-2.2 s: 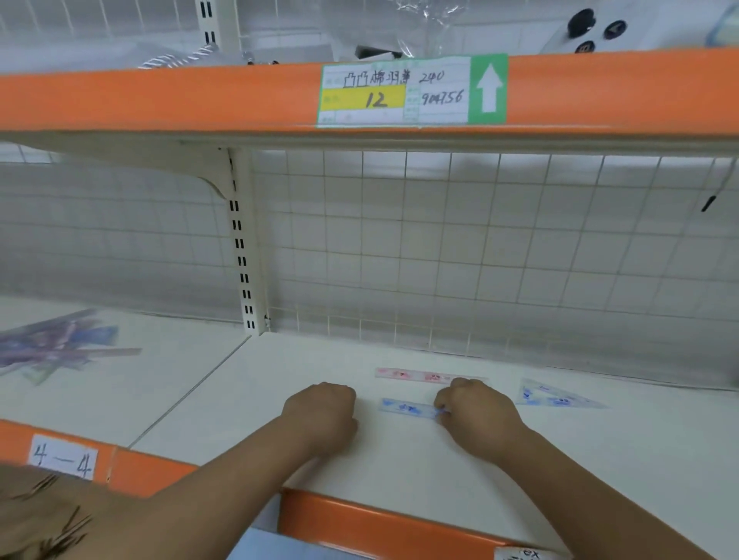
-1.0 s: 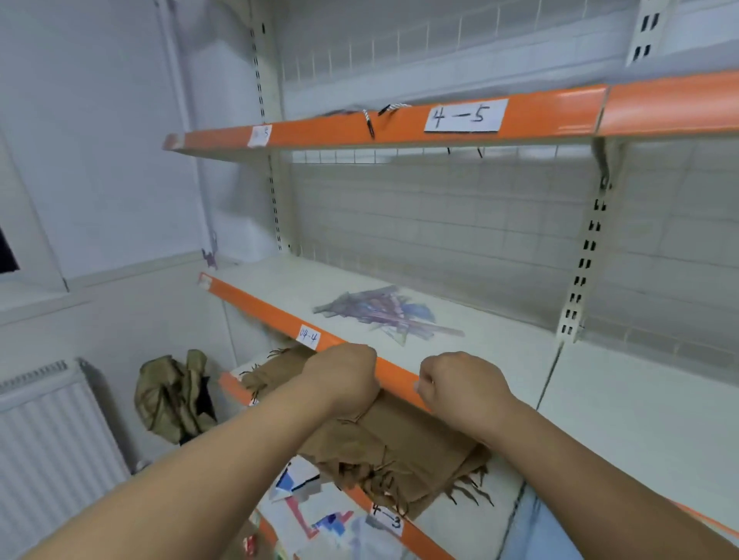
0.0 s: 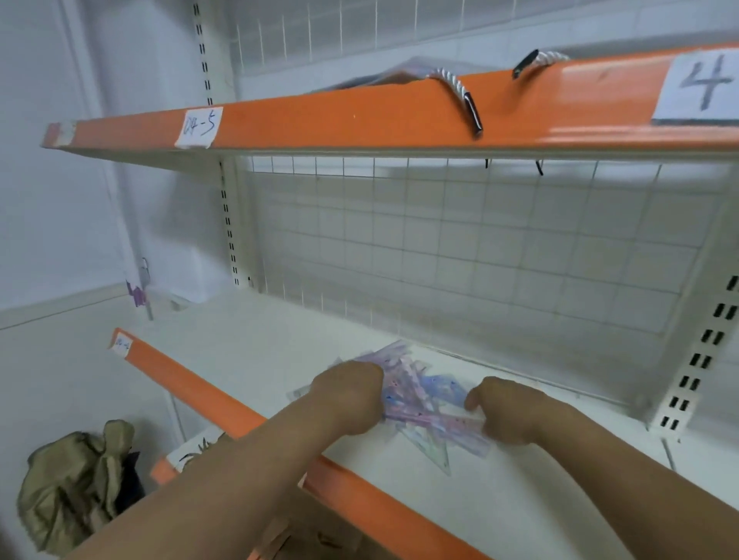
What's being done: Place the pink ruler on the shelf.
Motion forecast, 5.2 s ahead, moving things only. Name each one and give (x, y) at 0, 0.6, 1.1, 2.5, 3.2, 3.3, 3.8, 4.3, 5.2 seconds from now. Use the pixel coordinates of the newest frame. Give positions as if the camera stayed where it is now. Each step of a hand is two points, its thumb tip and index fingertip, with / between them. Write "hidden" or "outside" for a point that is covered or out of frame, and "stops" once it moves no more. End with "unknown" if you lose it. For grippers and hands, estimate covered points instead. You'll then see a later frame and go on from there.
pink patterned ruler: (430, 418) (410, 374) (395, 366) (568, 496) hidden hidden hidden outside outside
left hand: (379, 396)/(372, 384) (374, 379)/(387, 373) (366, 371)/(373, 369) (479, 445)/(474, 440) outside outside outside outside outside
right hand: (482, 418)/(468, 406) (457, 388)/(445, 373) (450, 380)/(438, 363) (652, 532)/(638, 476) unknown

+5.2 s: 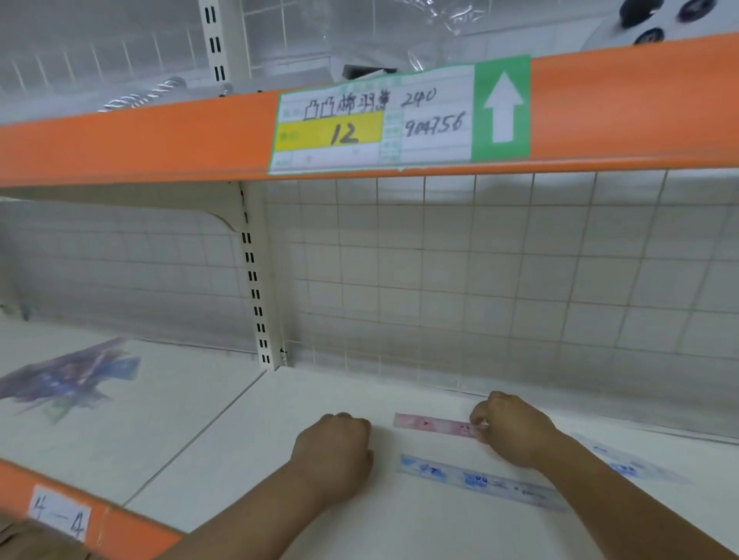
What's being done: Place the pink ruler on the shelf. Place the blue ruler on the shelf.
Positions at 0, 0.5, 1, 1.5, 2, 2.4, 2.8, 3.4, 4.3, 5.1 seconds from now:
blue patterned ruler: hidden hidden hidden hidden outside outside (14, 381) (18, 355) (28, 343) (30, 364)
left hand: (366, 440)/(356, 439) (344, 436)/(333, 438) (116, 479)/(103, 484) outside outside outside (5, 377)/(13, 378) (17, 376)/(31, 355) (12, 355)/(23, 344) (18, 360)/(38, 360)
right hand: (470, 425)/(466, 419) (431, 411)/(425, 403) (192, 433)/(212, 425) outside (28, 383)/(34, 388) (65, 400)/(90, 384) (64, 408)/(99, 390) (97, 356)/(69, 361) (74, 346)/(90, 330) (68, 372)/(93, 354)

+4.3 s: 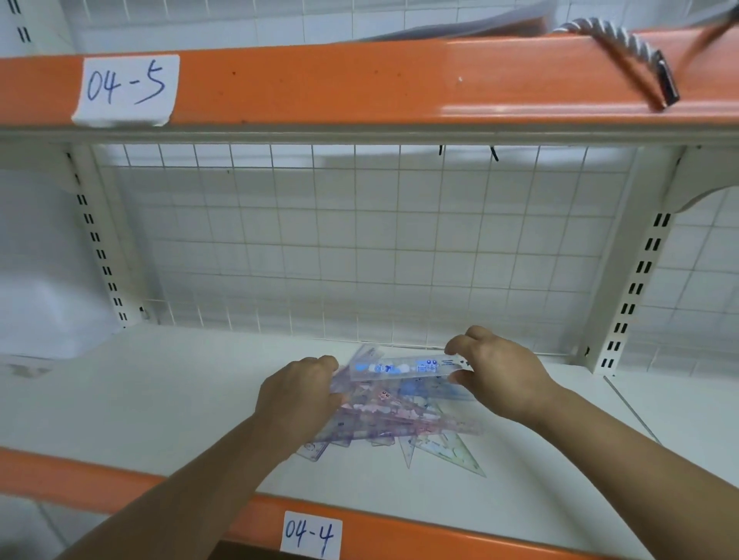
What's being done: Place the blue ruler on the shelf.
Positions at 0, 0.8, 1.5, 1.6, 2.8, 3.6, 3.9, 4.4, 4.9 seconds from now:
blue patterned ruler: (406, 367) (460, 397) outside outside outside outside outside outside outside
left hand: (346, 382)/(333, 365) (390, 391)/(391, 387) (711, 489)/(685, 491) outside outside outside outside outside outside
right hand: (446, 365)/(441, 342) (514, 405)/(511, 376) outside outside outside outside outside outside outside

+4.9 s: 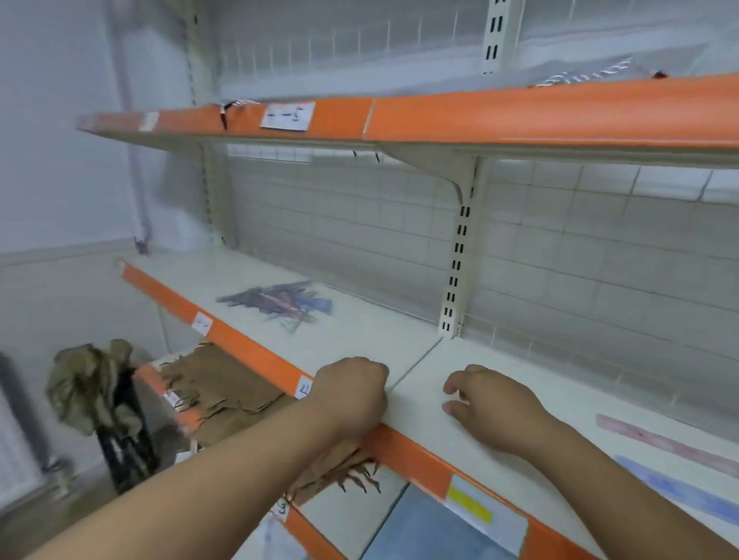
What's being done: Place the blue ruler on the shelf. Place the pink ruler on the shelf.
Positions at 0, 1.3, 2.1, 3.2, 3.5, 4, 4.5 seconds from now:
pink patterned ruler: hidden (269, 291) (288, 272) (288, 262) (276, 262) (267, 280) (270, 284)
left hand: (380, 383)/(376, 385) (247, 303)/(259, 289) (262, 282)/(283, 276) (265, 279)/(265, 275) (247, 269)/(256, 272) (244, 275)/(254, 277) (251, 285)/(257, 278)
right hand: (444, 395)/(443, 383) (287, 307)/(292, 309) (302, 259)/(311, 266) (271, 266)/(267, 268) (265, 272)/(256, 274) (289, 293)/(293, 288) (294, 296)/(299, 287)

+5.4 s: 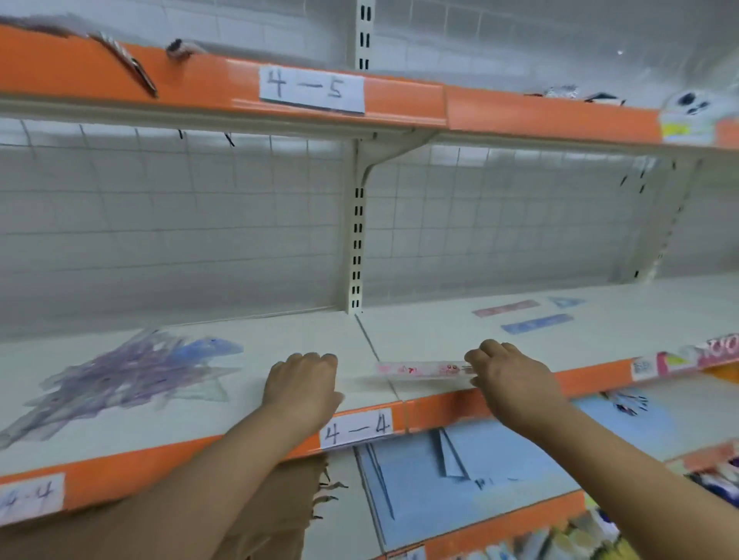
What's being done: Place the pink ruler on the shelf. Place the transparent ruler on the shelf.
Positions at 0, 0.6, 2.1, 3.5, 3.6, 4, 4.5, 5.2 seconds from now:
pink patterned ruler: (424, 369) (533, 355) (483, 319) hidden hidden hidden hidden hidden
transparent ruler: hidden hidden hidden hidden hidden hidden (135, 367) (135, 348)
left hand: (344, 386)/(331, 368) (487, 356)/(470, 340) (478, 315)/(460, 310) (197, 446)/(153, 450) (170, 447)/(127, 451) (42, 406)/(14, 406) (63, 386)/(62, 377) (53, 365)/(60, 348)
right hand: (479, 369)/(470, 356) (599, 358)/(583, 342) (520, 302)/(510, 305) (280, 389)/(273, 373) (258, 388)/(251, 373) (181, 350)/(174, 351) (178, 364)/(185, 359) (185, 325)/(173, 335)

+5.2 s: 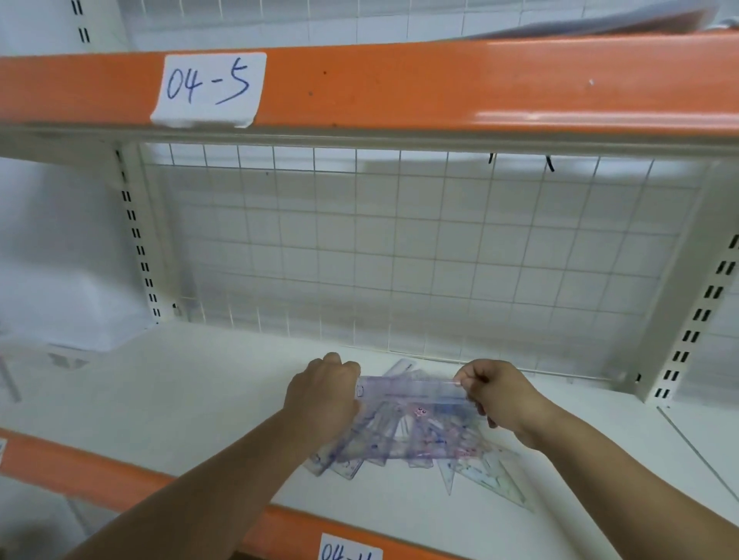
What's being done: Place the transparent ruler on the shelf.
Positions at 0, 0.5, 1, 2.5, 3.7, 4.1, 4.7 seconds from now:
transparent ruler: (413, 390) (410, 389) (420, 395) (441, 431) outside outside outside
left hand: (351, 391)/(352, 372) (343, 376)/(342, 379) (353, 392)/(352, 384) (400, 432)/(398, 415) outside outside outside
right hand: (469, 381)/(460, 391) (452, 380)/(458, 392) (465, 388)/(460, 378) (506, 483)/(494, 444) outside outside outside

